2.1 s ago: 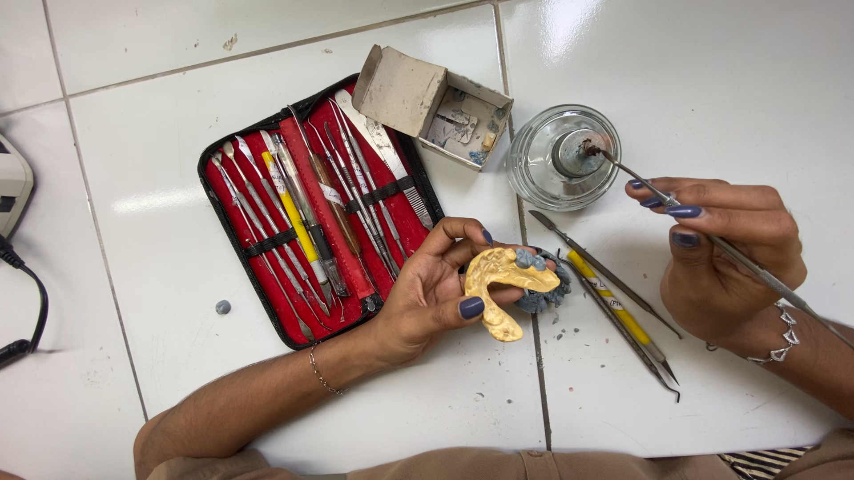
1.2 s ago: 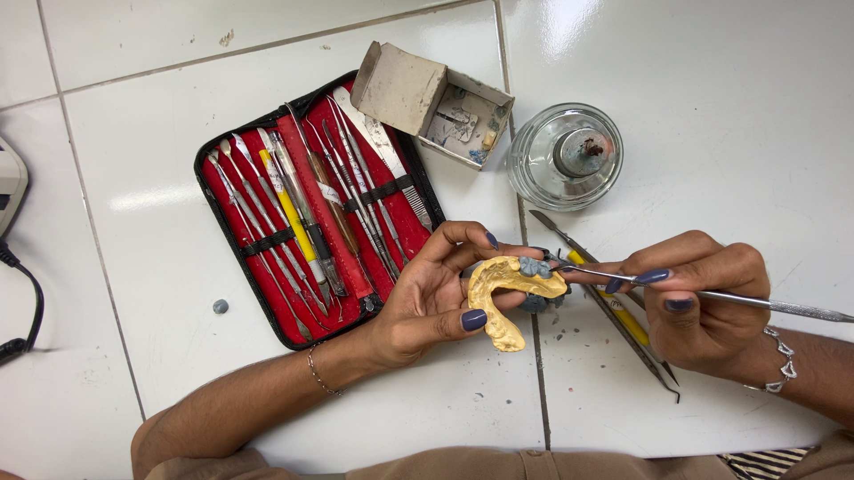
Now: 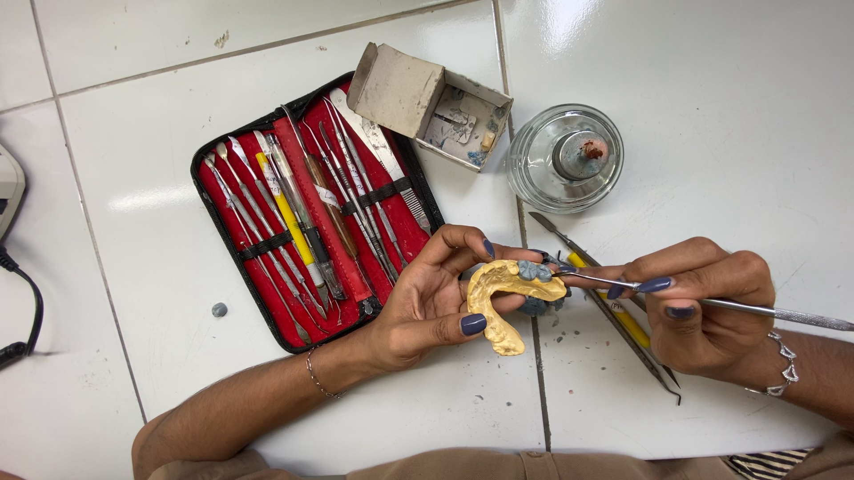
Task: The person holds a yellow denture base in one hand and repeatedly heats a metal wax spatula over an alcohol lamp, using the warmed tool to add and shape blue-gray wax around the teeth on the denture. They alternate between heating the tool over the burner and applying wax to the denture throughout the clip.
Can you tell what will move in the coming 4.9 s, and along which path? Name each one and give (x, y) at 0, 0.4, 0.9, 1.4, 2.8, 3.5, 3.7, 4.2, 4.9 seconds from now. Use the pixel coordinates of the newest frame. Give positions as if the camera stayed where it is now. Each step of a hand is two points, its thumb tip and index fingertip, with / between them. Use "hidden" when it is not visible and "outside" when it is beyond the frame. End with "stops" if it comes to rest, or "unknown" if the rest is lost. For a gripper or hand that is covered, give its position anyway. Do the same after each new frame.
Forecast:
yellow denture model with blue-gray wax teeth: (502, 279) (502, 280) (502, 280) (503, 282) (504, 282) (503, 281) (502, 281) (511, 254) (512, 265)
long metal wax spatula: (707, 301) (708, 302) (708, 302) (708, 306) (708, 320) (709, 315) (709, 315) (726, 305) (709, 332)
left hand: (476, 323)/(485, 248) (475, 324)/(486, 249) (473, 324)/(485, 249) (478, 326)/(484, 254) (479, 328)/(483, 254) (478, 327)/(481, 253) (476, 326)/(483, 254) (471, 277)/(508, 218) (483, 291)/(524, 224)
right hand: (656, 295)/(662, 273) (657, 298)/(662, 275) (655, 296)/(662, 273) (654, 296)/(663, 276) (647, 308)/(646, 293) (652, 298)/(660, 281) (655, 300)/(671, 283) (671, 296)/(687, 269) (641, 333)/(651, 306)

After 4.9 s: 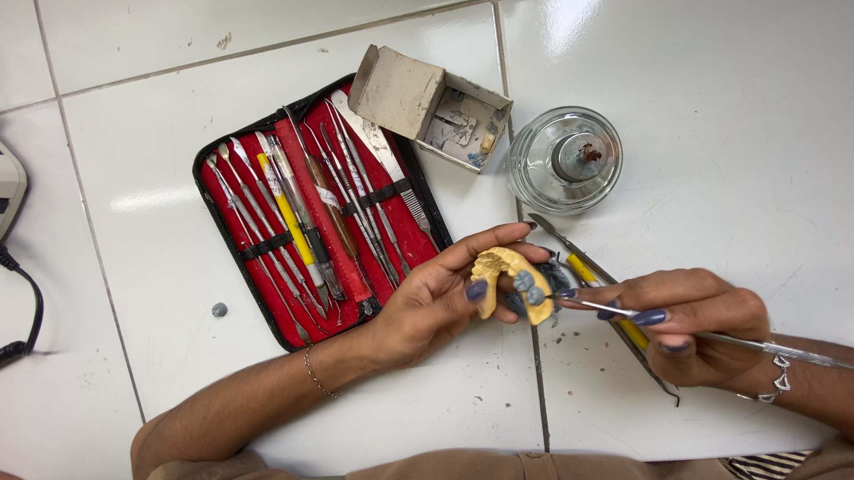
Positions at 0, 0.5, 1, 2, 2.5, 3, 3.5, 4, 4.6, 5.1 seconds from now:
yellow denture model with blue-gray wax teeth: (511, 267) (501, 280) (497, 288) (468, 278) (462, 265) (461, 271) (460, 272) (456, 276) (470, 278) (467, 284)
long metal wax spatula: (707, 335) (694, 344) (733, 295) (732, 261) (727, 244) (711, 214) (705, 208) (699, 191) (730, 232) (748, 198)
left hand: (483, 292)/(524, 226) (499, 352)/(502, 228) (512, 353)/(499, 266) (504, 326)/(464, 263) (501, 312)/(463, 223) (499, 311)/(456, 250) (501, 313)/(460, 253) (499, 323)/(455, 248) (460, 325)/(455, 256) (449, 325)/(443, 257)
right hand: (640, 335)/(650, 308) (633, 351)/(636, 326) (678, 278)/(702, 263) (676, 235)/(704, 219) (679, 220)/(693, 200) (656, 214)/(651, 233) (628, 225)/(622, 249) (615, 220)/(606, 233) (717, 231)/(702, 222) (744, 202)/(721, 193)

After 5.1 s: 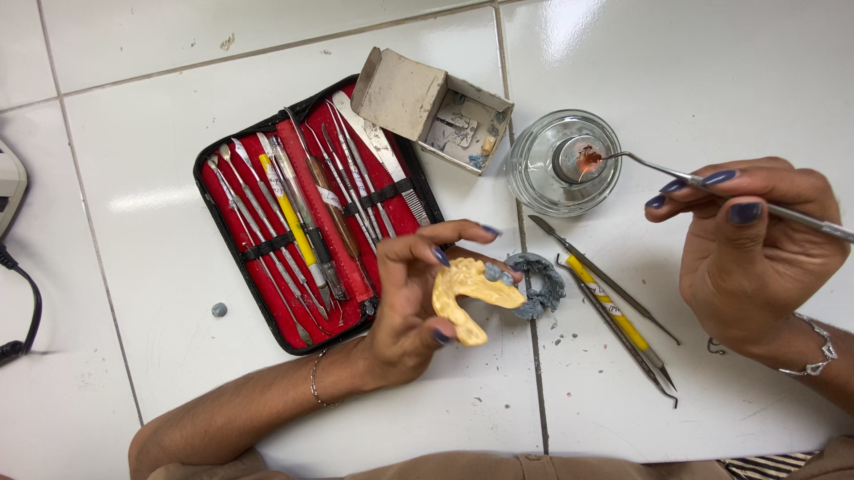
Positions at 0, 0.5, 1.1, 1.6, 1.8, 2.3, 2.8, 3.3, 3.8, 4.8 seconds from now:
yellow denture model with blue-gray wax teeth: (467, 285) (464, 254) (489, 244) (501, 273) (502, 271) (505, 277) (503, 284) stops
long metal wax spatula: (745, 201) (737, 202) (694, 284) (701, 287) (701, 285) (704, 283) (705, 290) (703, 298) stops
left hand: (449, 325)/(443, 258) (433, 257)/(472, 198) (471, 284)/(477, 212) (499, 341)/(488, 250) (498, 341)/(487, 250) (504, 346)/(488, 259) (504, 355)/(484, 268) (504, 355)/(479, 268) stops
right hand: (741, 205)/(718, 196) (713, 203)/(705, 187) (647, 294)/(635, 272) (665, 290)/(657, 272) (661, 289)/(657, 268) (658, 286)/(651, 265) (665, 292)/(663, 272) (661, 295)/(660, 278) (652, 300)/(651, 280) (646, 299)/(645, 277)

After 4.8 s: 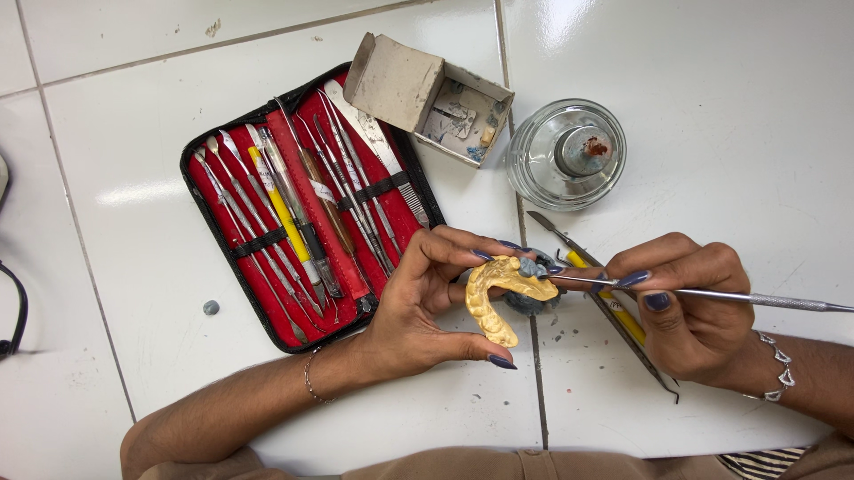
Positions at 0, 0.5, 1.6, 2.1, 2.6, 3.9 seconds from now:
long metal wax spatula: (702, 293) (702, 288) (702, 289) (701, 296) (701, 298) (699, 356)
left hand: (503, 352)/(476, 265) (503, 351)/(476, 264) (502, 356)/(477, 269) (509, 359)/(481, 273) (509, 360)/(482, 274) (507, 349)/(495, 235)
right hand: (647, 293)/(646, 271) (658, 288)/(658, 268) (662, 291)/(660, 274) (646, 297)/(643, 275) (649, 298)/(648, 276) (614, 337)/(620, 330)

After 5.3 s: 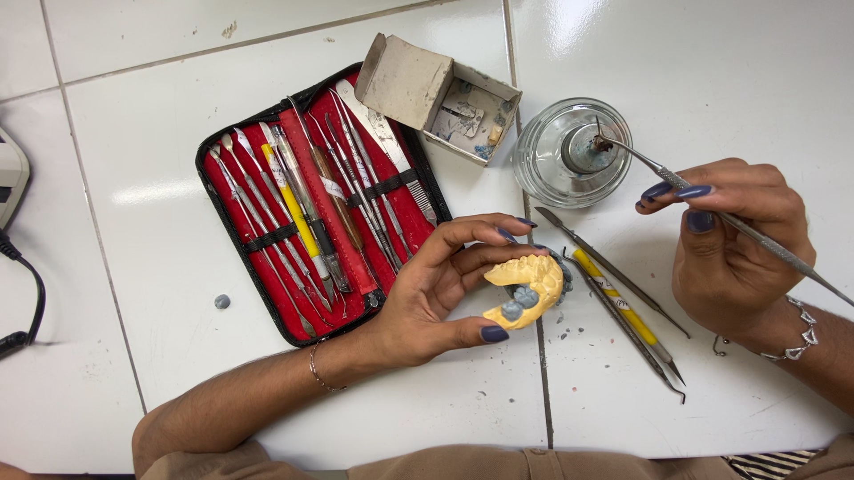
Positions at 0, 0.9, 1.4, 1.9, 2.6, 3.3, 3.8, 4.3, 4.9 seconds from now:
yellow denture model with blue-gray wax teeth: (531, 283) (524, 279) (524, 281) (524, 281) (528, 278) (516, 267) (507, 274) stops
long metal wax spatula: (727, 217) (692, 168) (693, 180) (715, 200) (757, 180) (760, 213) (699, 295) (694, 312) (693, 314)
left hand: (494, 331)/(498, 242) (482, 318)/(494, 234) (492, 327)/(493, 257) (494, 326)/(496, 255) (497, 324)/(491, 250) (511, 336)/(496, 231) (515, 339)/(493, 258) (519, 343)/(498, 266) (521, 344)/(499, 270)
right hand: (697, 211)/(704, 190) (631, 204)/(617, 217) (630, 209)/(611, 221) (674, 215)/(648, 233) (739, 183)/(753, 181) (702, 210)/(711, 194) (653, 308)/(639, 291) (640, 324)/(633, 303) (638, 330)/(627, 309)

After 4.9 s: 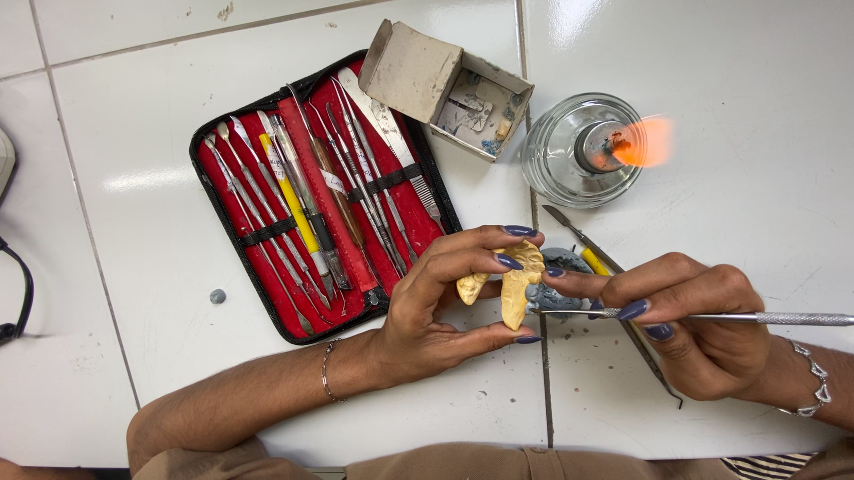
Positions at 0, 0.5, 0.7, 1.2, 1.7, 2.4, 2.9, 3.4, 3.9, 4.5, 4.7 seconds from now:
yellow denture model with blue-gray wax teeth: (512, 276) (513, 276) (513, 276) (514, 279) (516, 282) (510, 272) (505, 264) (500, 263) (504, 265) (511, 270) (509, 270)
long metal wax spatula: (697, 316) (697, 314) (697, 311) (698, 313) (698, 362) (750, 340) (762, 220) (775, 228) (719, 171) (728, 188) (770, 208)
left hand: (521, 343)/(502, 268) (522, 343)/(502, 269) (522, 342)/(501, 269) (522, 343)/(500, 272) (526, 344)/(504, 282) (530, 343)/(506, 279) (524, 330)/(501, 262) (513, 320)/(492, 265) (516, 328)/(500, 269) stops
right hand: (640, 330)/(630, 309) (639, 325)/(630, 304) (641, 322)/(635, 301) (645, 327)/(639, 303) (631, 349)/(639, 332) (655, 341)/(686, 313) (720, 206)/(715, 183) (773, 218)/(763, 194) (641, 206)/(640, 218) (664, 205)/(661, 218) (755, 200)/(745, 194)

